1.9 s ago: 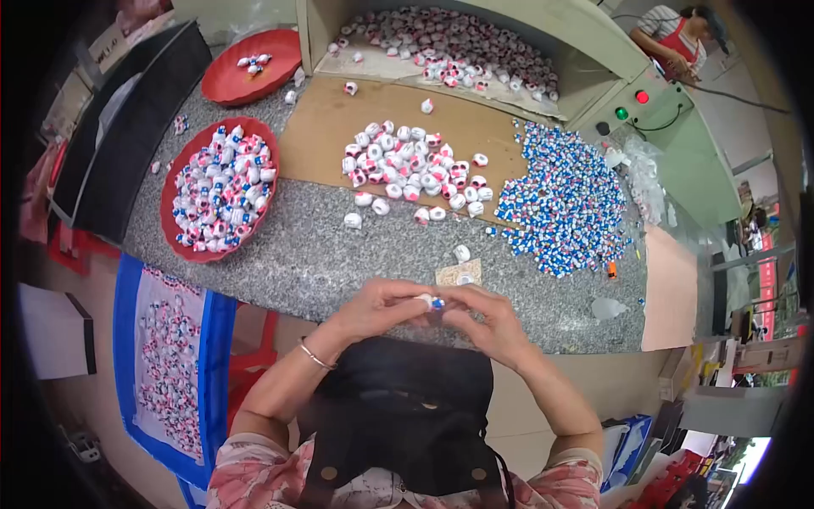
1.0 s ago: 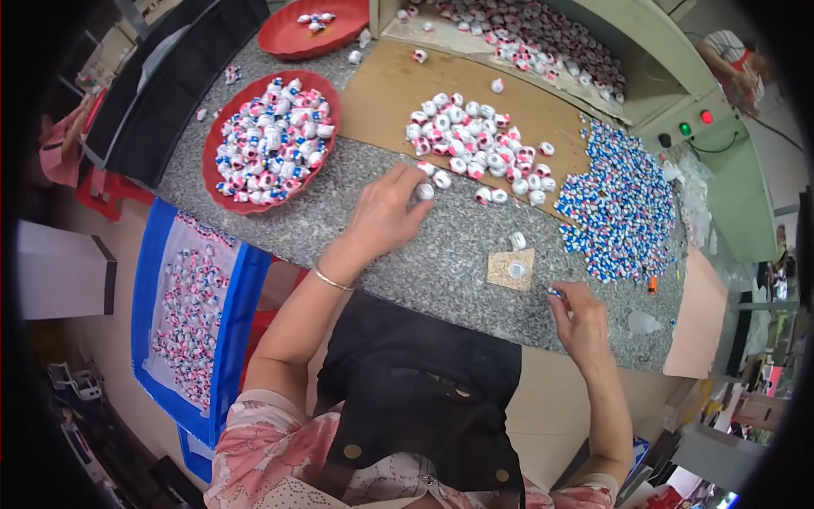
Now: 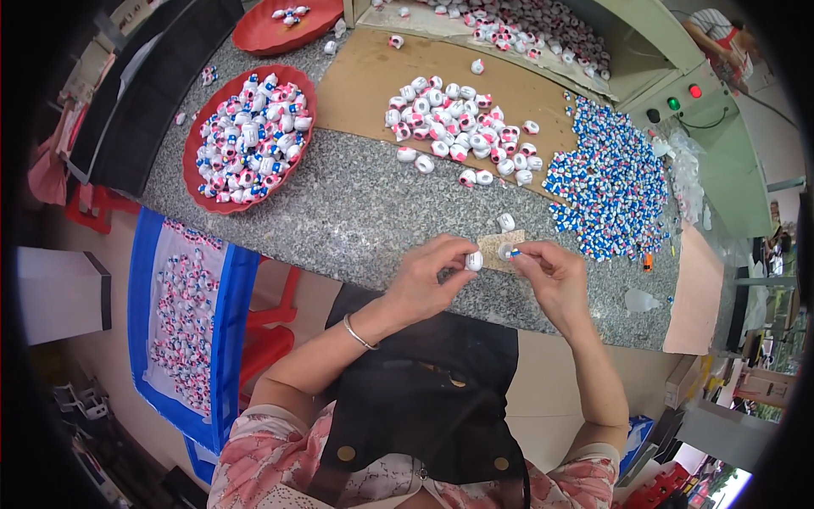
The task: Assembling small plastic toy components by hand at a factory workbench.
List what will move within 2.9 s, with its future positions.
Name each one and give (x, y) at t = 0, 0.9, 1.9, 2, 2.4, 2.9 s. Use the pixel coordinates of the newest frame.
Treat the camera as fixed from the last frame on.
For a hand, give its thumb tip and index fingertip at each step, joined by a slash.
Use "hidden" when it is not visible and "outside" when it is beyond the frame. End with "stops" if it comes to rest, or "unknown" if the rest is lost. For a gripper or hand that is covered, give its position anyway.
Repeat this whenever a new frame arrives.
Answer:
white and pink toy head: (473, 261) (396, 219) hidden hidden hidden hidden
white and pink toy head: (506, 221) (506, 221) (475, 222) (455, 231) (446, 256) (471, 254)
small blue toy body: (513, 253) (411, 220) hidden hidden hidden hidden
small blue toy body: hidden hidden (542, 262) (523, 258) (509, 249) (515, 248)
left hand: (471, 273)/(477, 250) (400, 232)/(407, 213) (477, 240)/(486, 222) (457, 249)/(468, 228) (445, 272)/(459, 247) (469, 266)/(475, 242)
right hand: (516, 258)/(514, 249) (524, 246)/(524, 234) (547, 266)/(548, 260) (529, 263)/(529, 257) (516, 255)/(516, 254) (515, 256)/(515, 248)

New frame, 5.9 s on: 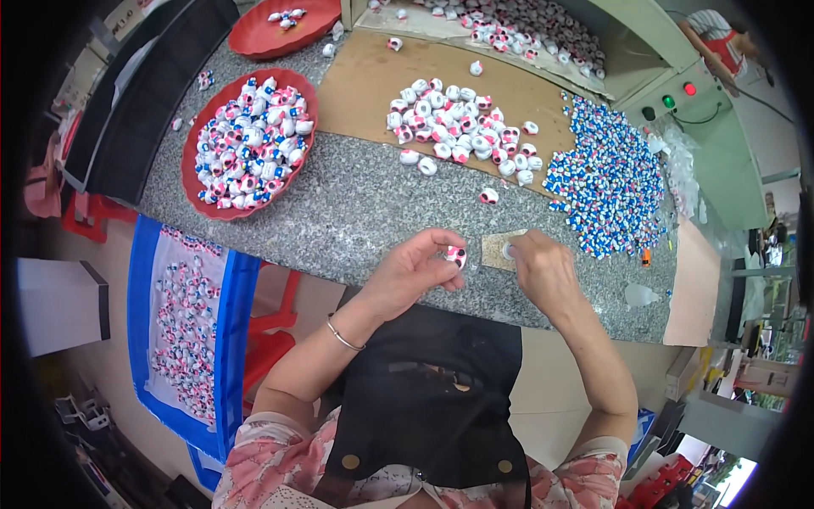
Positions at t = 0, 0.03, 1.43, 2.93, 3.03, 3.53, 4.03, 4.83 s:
white and pink toy head: (454, 256) (458, 260) (497, 275) hidden hidden hidden hidden hidden
white and pink toy head: (488, 195) (488, 195) (488, 195) hidden (484, 200) (459, 250) (451, 256) (485, 261)
small blue toy body: hidden hidden hidden hidden hidden (537, 264) (515, 253) (516, 252)
left hand: (450, 263)/(466, 239) (451, 265)/(465, 242) (491, 286)/(506, 263) (495, 201)/(497, 190) (493, 214)/(492, 200) (458, 266)/(472, 243) (443, 270)/(453, 241) (480, 275)/(487, 253)
right hand: (521, 251)/(520, 248) (520, 252)/(519, 250) (514, 276)/(510, 270) (563, 211)/(560, 209) (566, 212)/(566, 209) (546, 274)/(542, 264) (523, 259)/(521, 254) (518, 261)/(517, 255)

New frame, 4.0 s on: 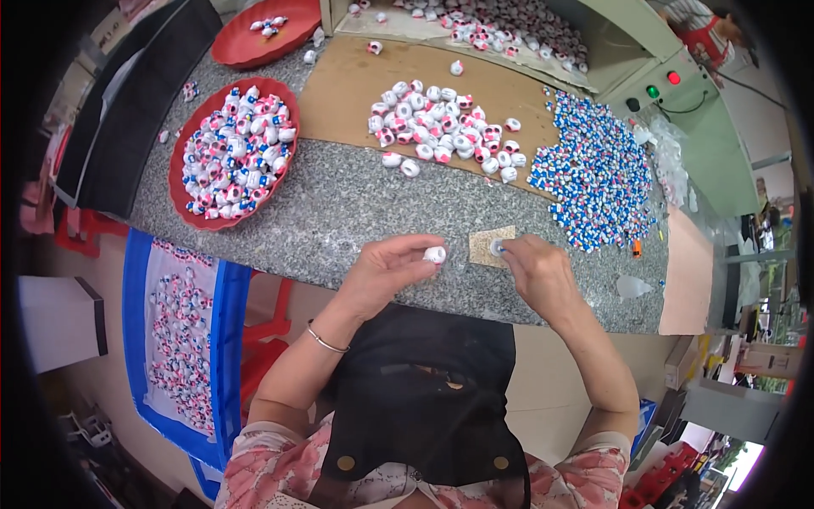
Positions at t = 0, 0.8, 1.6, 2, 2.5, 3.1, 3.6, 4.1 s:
white and pink toy head: (435, 255) (469, 259) (457, 283) hidden hidden hidden hidden hidden
white and pink toy head: hidden hidden hidden hidden hidden (410, 168) (422, 218) (439, 256)
small blue toy body: (501, 249) (502, 248) (464, 283) hidden hidden hidden hidden hidden
small blue toy body: hidden hidden hidden (550, 208) (545, 226) (538, 248) (536, 260) hidden
left hand: (430, 269)/(438, 241) (467, 273)/(473, 251) (450, 282)/(463, 274) (243, 159)/(236, 138) (249, 134)/(242, 112) (402, 179)/(408, 159) (425, 230)/(435, 202) (440, 273)/(449, 244)
right hand: (510, 255)/(508, 250) (505, 257)/(504, 251) (467, 293)/(463, 281) (557, 216)/(557, 206) (562, 214)/(556, 208) (541, 253)/(539, 244) (538, 264)/(538, 254) (507, 247)/(506, 243)

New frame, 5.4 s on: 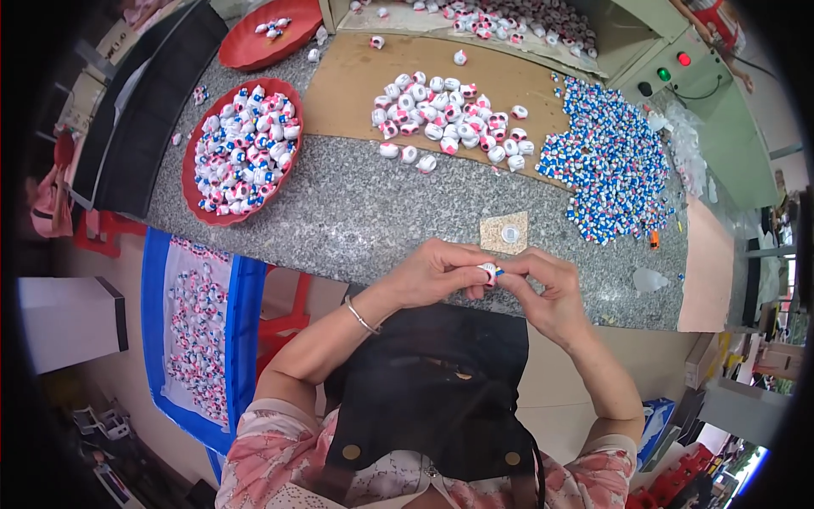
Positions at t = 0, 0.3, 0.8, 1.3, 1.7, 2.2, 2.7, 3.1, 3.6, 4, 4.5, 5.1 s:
translucent glue bottle: (649, 280) (649, 280) (649, 280) (649, 280) (649, 280) (649, 280) (649, 280) (649, 280) (649, 280) (649, 280) (648, 279) (571, 278)
white and pink toy head: (487, 272) (469, 274) (367, 183) hidden hidden hidden hidden hidden hidden hidden hidden hidden
white and pink toy head: (389, 150) (389, 150) (389, 150) (389, 150) (405, 193) (440, 255) (470, 245) (490, 258) (487, 273) (317, 191) hidden hidden
small blue toy body: (499, 271) (477, 272) (366, 170) hidden hidden hidden hidden hidden hidden hidden hidden hidden
small blue toy body: hidden hidden hidden (558, 241) (543, 248) (531, 239) (517, 230) (504, 253) (497, 273) (324, 182) hidden hidden
left hand: (484, 278)/(501, 268) (464, 278)/(479, 271) (352, 185)/(367, 169) (375, 162)/(369, 137) (403, 194)/(410, 177) (442, 270)/(452, 240) (471, 261)/(475, 236) (482, 268)/(492, 242) (484, 273)/(501, 267) (324, 205)/(320, 177) (264, 178)/(255, 159) (478, 260)/(495, 221)
right hand: (501, 278)/(499, 269) (481, 279)/(477, 269) (574, 221)/(571, 211) (558, 251)/(556, 238) (543, 253)/(543, 242) (516, 240)/(515, 237) (522, 233)/(522, 225) (506, 261)/(503, 252) (495, 280)/(495, 270) (607, 304)/(629, 301) (639, 277)/(655, 270) (564, 284)/(570, 258)

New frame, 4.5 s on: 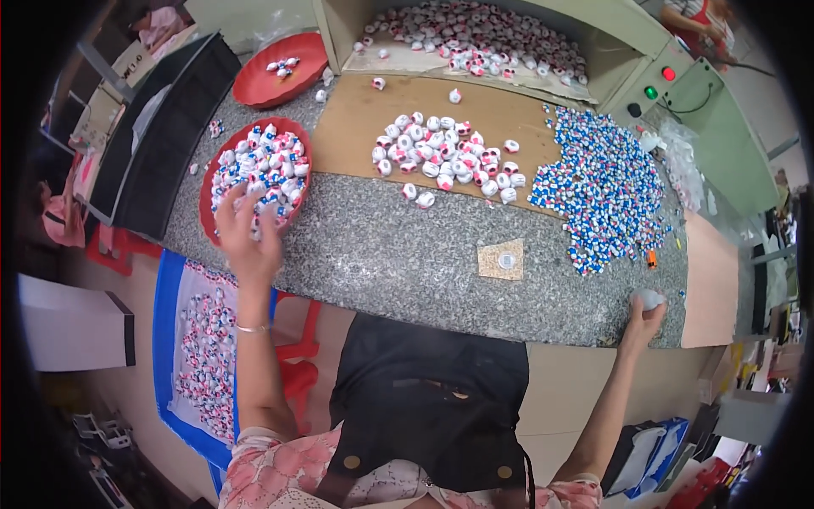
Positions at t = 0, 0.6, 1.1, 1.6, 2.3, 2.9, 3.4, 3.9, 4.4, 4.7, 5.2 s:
translucent glue bottle: (649, 299) (566, 301) (520, 292) (511, 285) (510, 284) (535, 297) (632, 301) stops
cardboard square with glue cap: (501, 260) (494, 267) (480, 278) stops
left hand: (278, 209)/(270, 191) (478, 288)/(493, 250) (407, 284)/(403, 258) (406, 282)/(402, 266) (408, 285)/(405, 270) (408, 285)/(405, 270) (398, 260)/(399, 244) (404, 261)/(402, 244) (405, 251)/(406, 234) (401, 249)/(403, 234) (410, 202)/(409, 187)
right hand: (640, 297)/(657, 290) (562, 308)/(568, 282) (522, 311)/(528, 280) (531, 299)/(527, 274) (532, 293)/(526, 274) (529, 309)/(536, 283) (621, 305)/(637, 291) (546, 171)/(551, 159) (557, 238)/(559, 227) (575, 276)/(579, 268) (564, 283)/(562, 275)

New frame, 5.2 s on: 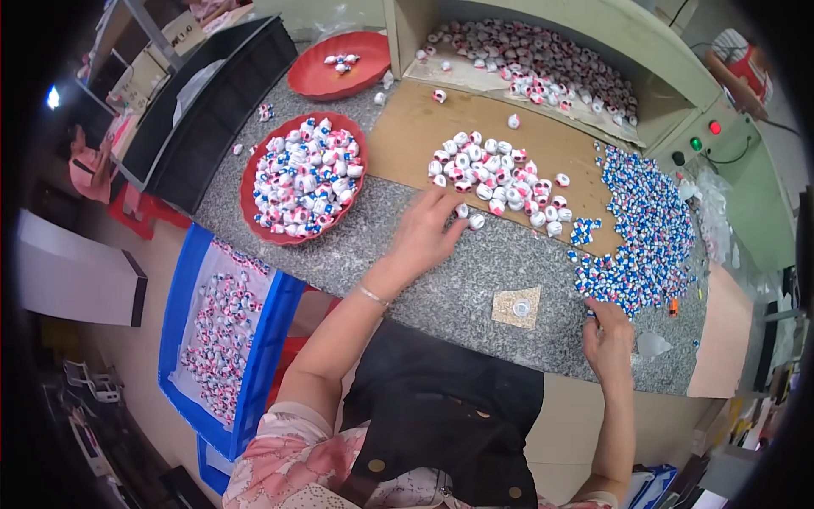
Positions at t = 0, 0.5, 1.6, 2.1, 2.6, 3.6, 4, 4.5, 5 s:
white and pink toy head: (462, 210) (452, 280) (501, 307) (508, 330) (361, 213) hidden hidden hidden hidden
white and pink toy head: (476, 221) (476, 221) (476, 221) (476, 221) (476, 221) (463, 272) (466, 298) (468, 303) (502, 305)
small blue toy body: hidden (566, 318) (520, 310) (518, 332) (369, 204) hidden hidden hidden hidden
left hand: (458, 217)/(459, 203) (459, 297)/(465, 275) (495, 318)/(503, 295) (504, 330)/(522, 327) (367, 222)/(369, 200) (474, 287)/(484, 261) (463, 311)/(474, 289) (464, 314)/(477, 293) (496, 317)/(509, 293)
right hand: (590, 318)/(590, 310) (569, 325)/(571, 314) (526, 316)/(523, 306) (516, 338)/(514, 330) (586, 293)/(586, 282) (579, 323)/(575, 314) (548, 312)/(548, 302) (539, 313)/(532, 307) (532, 311)/(530, 303)

